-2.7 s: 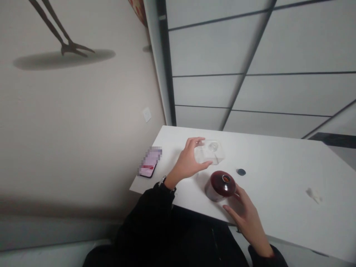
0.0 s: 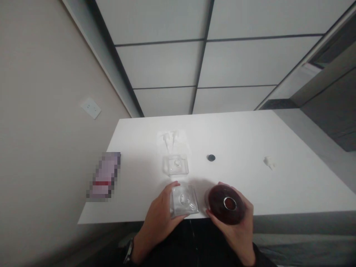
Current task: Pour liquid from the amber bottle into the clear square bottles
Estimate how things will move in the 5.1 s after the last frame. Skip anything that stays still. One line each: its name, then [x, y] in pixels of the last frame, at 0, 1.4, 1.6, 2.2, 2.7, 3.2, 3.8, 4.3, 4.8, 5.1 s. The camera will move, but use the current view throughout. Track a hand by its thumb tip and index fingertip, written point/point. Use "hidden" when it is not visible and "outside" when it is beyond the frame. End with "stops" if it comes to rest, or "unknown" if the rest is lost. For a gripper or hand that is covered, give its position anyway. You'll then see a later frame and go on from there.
amber bottle: [225, 205] [214, 194] [214, 194] [220, 192] [220, 191] stops
clear square bottle: [184, 200] [190, 196] stops
left hand: [180, 212]/[177, 185] [190, 207]/[182, 177] [190, 207]/[181, 177] [192, 210]/[179, 176] [193, 211]/[179, 175] [194, 212]/[180, 176] [191, 214]/[179, 176] [193, 212]/[180, 177] stops
right hand: [207, 207]/[227, 187] [219, 195]/[218, 184] [221, 194]/[218, 184] [225, 196]/[216, 186] [224, 194]/[214, 185] [228, 193]/[215, 187] [225, 190]/[214, 188] [225, 189]/[213, 186] [222, 188]/[213, 184] [222, 188]/[213, 184]

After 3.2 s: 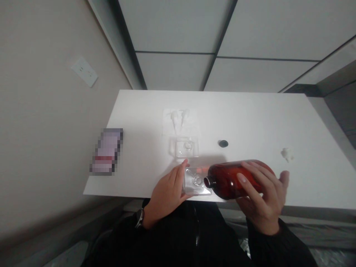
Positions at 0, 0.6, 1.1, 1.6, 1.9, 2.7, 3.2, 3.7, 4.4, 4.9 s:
right hand: [242, 182]/[231, 176] [241, 180]/[229, 177] [240, 179]/[230, 175] [237, 177]/[231, 174] [237, 177]/[232, 174] [240, 177]/[233, 173] [238, 177]/[231, 174] [243, 178]/[233, 174] stops

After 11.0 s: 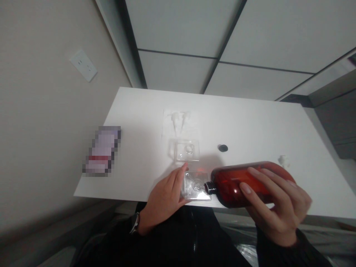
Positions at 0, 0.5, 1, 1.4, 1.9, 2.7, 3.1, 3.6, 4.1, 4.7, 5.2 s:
amber bottle: [248, 185] [249, 184] [250, 184] [249, 185] [252, 185] [253, 184] [255, 184] [255, 184] [255, 184] [240, 184] [255, 172]
left hand: [196, 200]/[188, 164] [193, 200]/[187, 164] [192, 200]/[188, 164] [193, 199]/[188, 164] [192, 199]/[187, 164] [191, 198]/[185, 164] [192, 199]/[185, 164] [194, 198]/[185, 164] [195, 199]/[186, 164] [198, 205]/[188, 165] [194, 203]/[198, 172]
right hand: [244, 183]/[237, 182] [245, 183]/[242, 185] [245, 184]/[240, 183] [246, 185]/[234, 184] [248, 182]/[239, 184] [250, 181]/[244, 185] [252, 181]/[245, 187] [250, 181]/[245, 187] [249, 180]/[243, 186] [245, 184]/[245, 178] [235, 179]/[268, 161]

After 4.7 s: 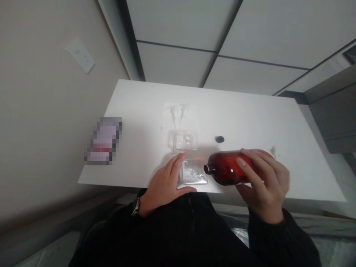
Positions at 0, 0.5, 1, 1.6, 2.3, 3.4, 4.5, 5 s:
amber bottle: [234, 168] [248, 159] [248, 163] [249, 163] [249, 161] [240, 159] stops
clear square bottle: [193, 172] [193, 175] [156, 171] [162, 145] [172, 142] [184, 161] stops
clear square bottle: [185, 140] [185, 140] [185, 140] [185, 140] [185, 140] [200, 158] stops
left hand: [196, 189]/[187, 153] [192, 187]/[196, 159] [155, 179]/[153, 143] [160, 153]/[160, 122] [177, 154]/[179, 111] [190, 171]/[189, 130] stops
right hand: [238, 169]/[238, 160] [229, 165]/[260, 148] [232, 170]/[259, 152] [234, 168]/[259, 151] [233, 164]/[259, 151] [242, 160]/[245, 149] [248, 159]/[234, 151] [249, 159]/[234, 150]

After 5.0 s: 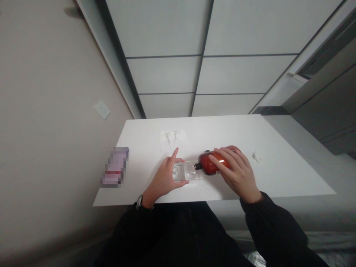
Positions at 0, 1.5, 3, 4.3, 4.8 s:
amber bottle: [217, 162] [219, 161] [223, 158] [224, 157] [223, 155]
right hand: [225, 163]/[209, 157] [226, 162]/[210, 155] [227, 159]/[212, 153] [228, 158]/[214, 154] [228, 156]/[212, 152]

